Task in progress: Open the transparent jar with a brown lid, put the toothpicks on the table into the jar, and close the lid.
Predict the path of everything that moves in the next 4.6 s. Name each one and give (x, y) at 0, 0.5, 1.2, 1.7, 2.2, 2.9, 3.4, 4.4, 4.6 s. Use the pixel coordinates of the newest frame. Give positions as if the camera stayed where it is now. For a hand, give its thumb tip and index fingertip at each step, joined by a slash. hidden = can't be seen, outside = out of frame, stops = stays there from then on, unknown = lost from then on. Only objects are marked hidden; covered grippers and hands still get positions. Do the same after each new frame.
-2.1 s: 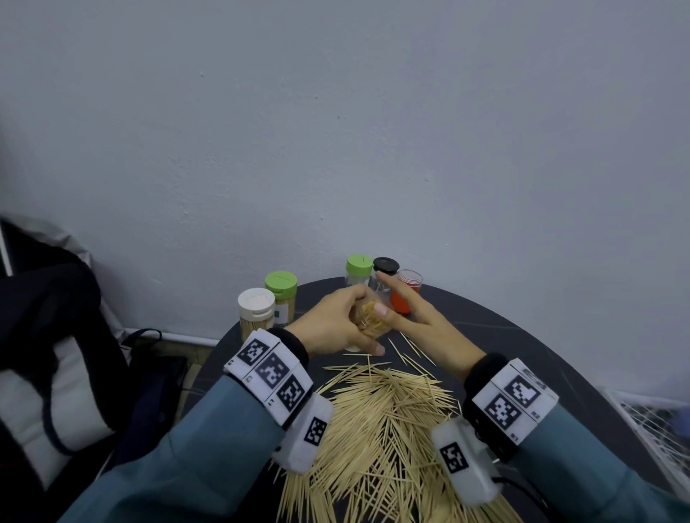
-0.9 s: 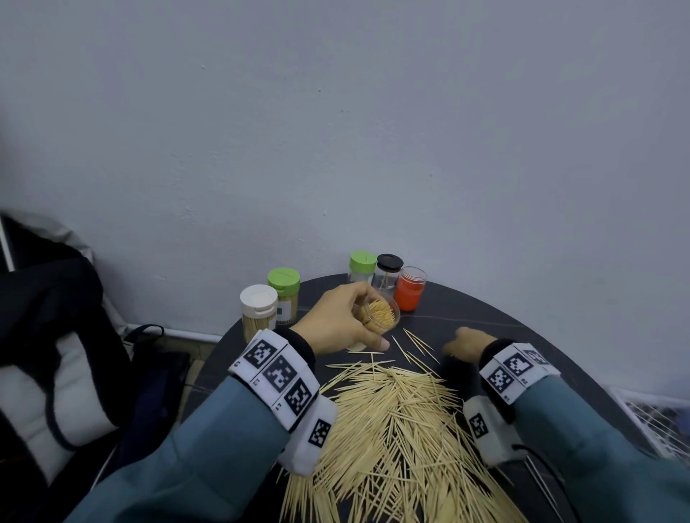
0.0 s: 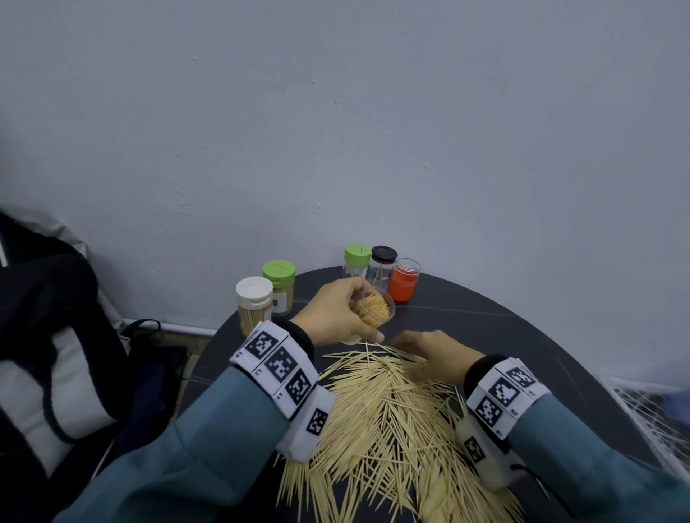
transparent toothpick jar: (372, 311) (367, 313) (362, 316) (364, 316) (373, 334) (372, 344) (372, 346) (367, 333) (363, 329)
bunch of toothpicks: hidden hidden hidden (399, 326) (435, 291) (404, 291) (394, 301) (374, 307) (373, 304)
left hand: (385, 339)/(381, 301) (377, 346)/(374, 305) (372, 350)/(376, 306) (374, 348)/(377, 304) (392, 356)/(387, 318) (399, 353)/(392, 326) (397, 352)/(392, 316) (394, 338)/(393, 306) (392, 333)/(386, 300)
right hand: (402, 371)/(389, 341) (400, 366)/(399, 358) (397, 350)/(396, 346) (406, 332)/(398, 345) (438, 248)/(433, 253) (408, 258)/(393, 272) (398, 272)/(382, 271) (384, 292)/(370, 286) (386, 293)/(374, 282)

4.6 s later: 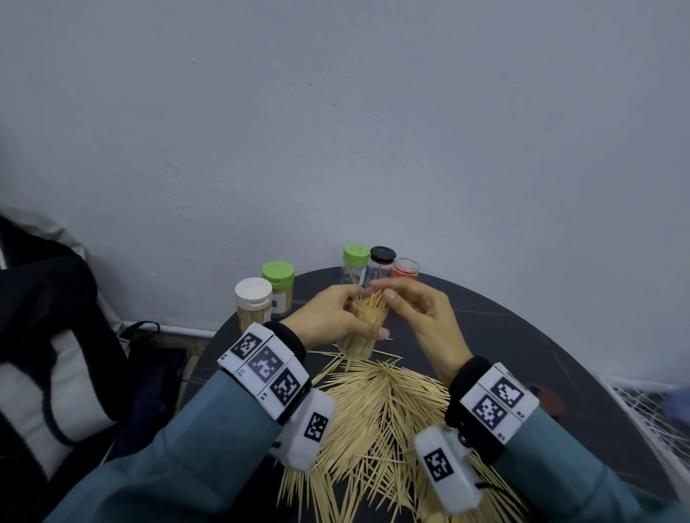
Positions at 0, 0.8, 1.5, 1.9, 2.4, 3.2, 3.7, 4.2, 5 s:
transparent toothpick jar: (362, 329) (354, 296) (365, 308) (363, 305) (367, 312) (363, 326) (357, 339) (361, 339) (412, 360)
bunch of toothpicks: hidden hidden hidden hidden hidden (401, 277) (367, 302) (370, 320) hidden
left hand: (391, 332)/(384, 299) (368, 327)/(373, 283) (370, 340)/(387, 296) (371, 338)/(383, 297) (369, 345)/(390, 305) (375, 355)/(381, 316) (378, 358)/(380, 328) (381, 358)/(386, 320) (432, 379)/(438, 346)
right hand: (385, 292)/(372, 282) (382, 293)/(370, 284) (375, 303)/(376, 301) (409, 381)/(404, 357) (406, 378)/(405, 368) (402, 263)/(403, 267) (364, 305)/(369, 313) (365, 299)/(371, 302) (415, 330)/(426, 322)

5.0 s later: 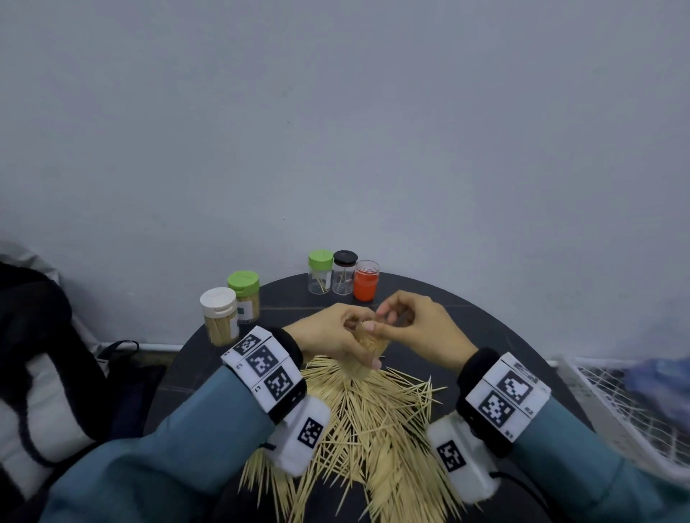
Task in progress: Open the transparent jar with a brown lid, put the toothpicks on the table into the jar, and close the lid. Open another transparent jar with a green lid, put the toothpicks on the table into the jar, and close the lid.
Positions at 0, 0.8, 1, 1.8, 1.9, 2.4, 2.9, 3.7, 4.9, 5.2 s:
transparent toothpick jar: (364, 350) (419, 344) (396, 331) (337, 324) (338, 324) (345, 318) (282, 321) (282, 330) hidden hidden
brown lid: hidden (483, 371) (452, 323) (359, 294) (359, 293) (356, 296) (297, 297) (292, 299) hidden hidden
left hand: (380, 366)/(388, 336) (434, 360)/(425, 323) (411, 342)/(407, 305) (359, 326)/(354, 290) (361, 328)/(354, 290) (364, 322)/(352, 289) (296, 322)/(292, 288) (284, 316)/(287, 300) (334, 279)/(327, 255) (329, 281)/(322, 255)
right hand: (364, 322)/(375, 315) (480, 386)/(470, 359) (436, 319)/(432, 305) (345, 298)/(341, 284) (347, 298)/(344, 285) (366, 319)/(364, 291) (408, 374)/(395, 354) stops

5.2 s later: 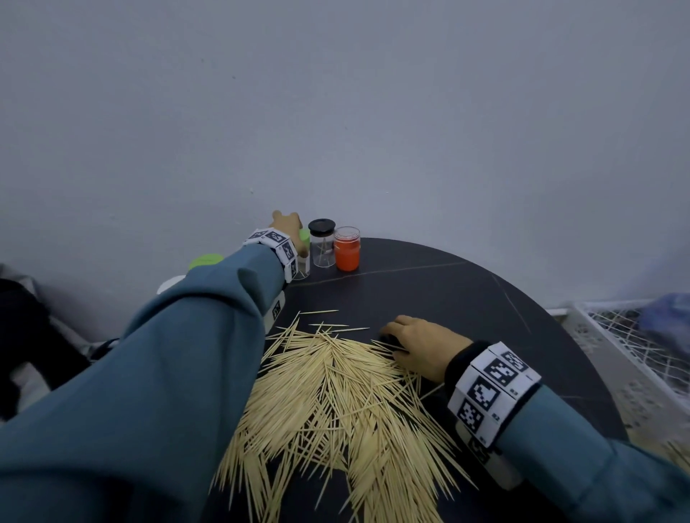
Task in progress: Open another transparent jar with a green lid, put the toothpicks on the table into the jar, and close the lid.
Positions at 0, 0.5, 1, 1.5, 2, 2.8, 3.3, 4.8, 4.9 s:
transparent jar with white label: (301, 262) (286, 241) (303, 309) (316, 339) (345, 336) (345, 321) (341, 325) (308, 317) (305, 316)
green lid: (304, 235) (295, 210) (307, 315) (297, 360) (474, 410) (481, 443) stops
bunch of toothpicks: hidden hidden hidden hidden hidden hidden (445, 451) (382, 361) (382, 355)
left hand: (304, 254)/(295, 228) (303, 229)/(307, 195) (334, 331)/(328, 271) (350, 354)/(341, 296) (369, 339)/(359, 285) (366, 322)/(357, 275) (363, 329)/(353, 279) (331, 318)/(314, 277) (330, 319)/(311, 277)
right hand: (390, 344)/(376, 327) (398, 348)/(380, 330) (377, 320)/(375, 312) (335, 321)/(337, 301) (476, 395)/(476, 350) (417, 411)/(453, 381) (398, 432)/(424, 398) (370, 358)/(369, 374) (370, 352)/(366, 365)

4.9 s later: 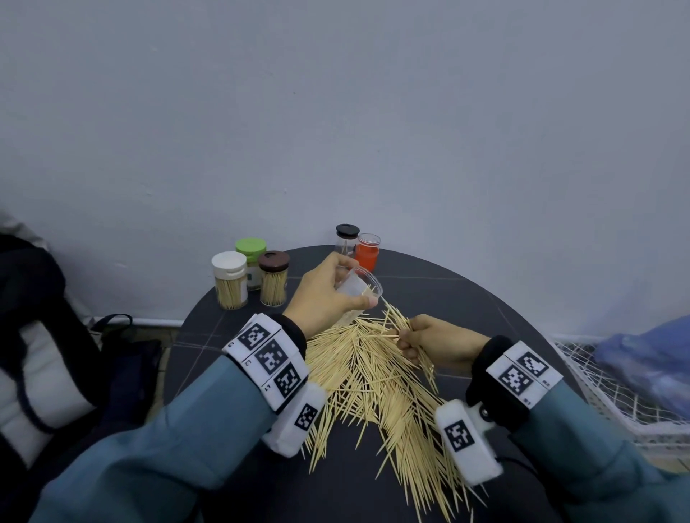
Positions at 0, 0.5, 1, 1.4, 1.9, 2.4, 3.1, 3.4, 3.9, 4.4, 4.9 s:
transparent jar with white label: (357, 291) (347, 292) (355, 311) (347, 303) (361, 312) (366, 317) (366, 321) (373, 326) (376, 313) (381, 319) (391, 330)
bunch of toothpicks: (408, 335) (406, 316) (406, 269) (387, 284) (385, 286) (410, 271) (403, 269) (395, 275) (374, 312) (379, 318) (390, 329)
left hand: (377, 296)/(359, 263) (368, 299)/(351, 267) (376, 319)/(362, 288) (367, 312)/(348, 282) (380, 326)/(373, 293) (387, 322)/(382, 294) (388, 327)/(382, 299) (393, 322)/(389, 305) (395, 302)/(389, 296) (401, 311)/(395, 298) (412, 333)/(410, 306)
right hand: (397, 333)/(394, 342) (396, 310)/(391, 323) (394, 257)/(386, 270) (383, 287)/(378, 303) (382, 289)/(378, 306) (395, 254)/(386, 263) (401, 251)/(396, 247) (396, 254)/(385, 252) (395, 257)/(378, 266) (412, 281)/(409, 265) (489, 440)/(473, 410)

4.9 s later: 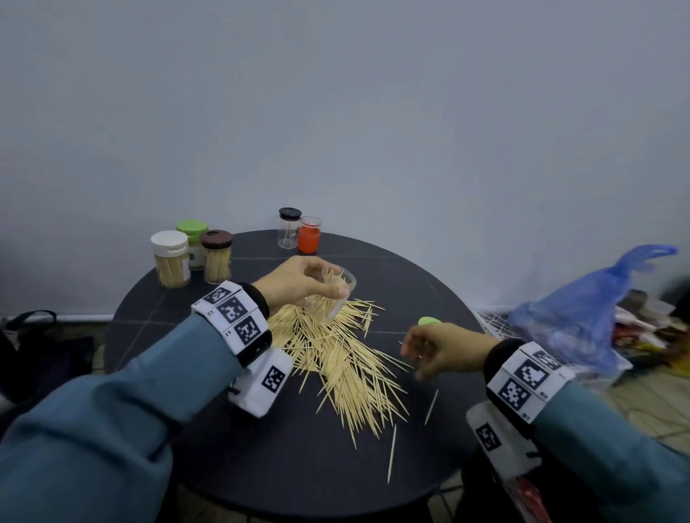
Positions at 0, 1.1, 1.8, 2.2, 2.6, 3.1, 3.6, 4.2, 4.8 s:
transparent jar with white label: (329, 292) (327, 292) (323, 292) (325, 289) (323, 291) (321, 288) (314, 281) (300, 274) (305, 282)
bunch of toothpicks: (328, 291) (326, 292) (322, 292) (324, 289) (323, 290) (321, 286) (314, 280) (300, 272) (305, 278)
bunch of toothpicks: hidden hidden (389, 391) (390, 360) (375, 351) (354, 329) (352, 319) (348, 300) (344, 228)
left hand: (346, 292)/(345, 271) (346, 290)/(342, 270) (340, 288)/(336, 267) (340, 286)/(337, 266) (341, 287)/(336, 268) (337, 286)/(332, 265) (332, 278)/(327, 259) (317, 271)/(302, 250) (325, 281)/(313, 262)
right hand: (412, 376)/(400, 355) (361, 365)/(373, 362) (364, 387)/(369, 386) (356, 356)/(362, 334) (354, 337)/(360, 331) (354, 327)/(346, 321) (345, 319)/(339, 320) (341, 295)/(334, 307) (338, 217)/(331, 221)

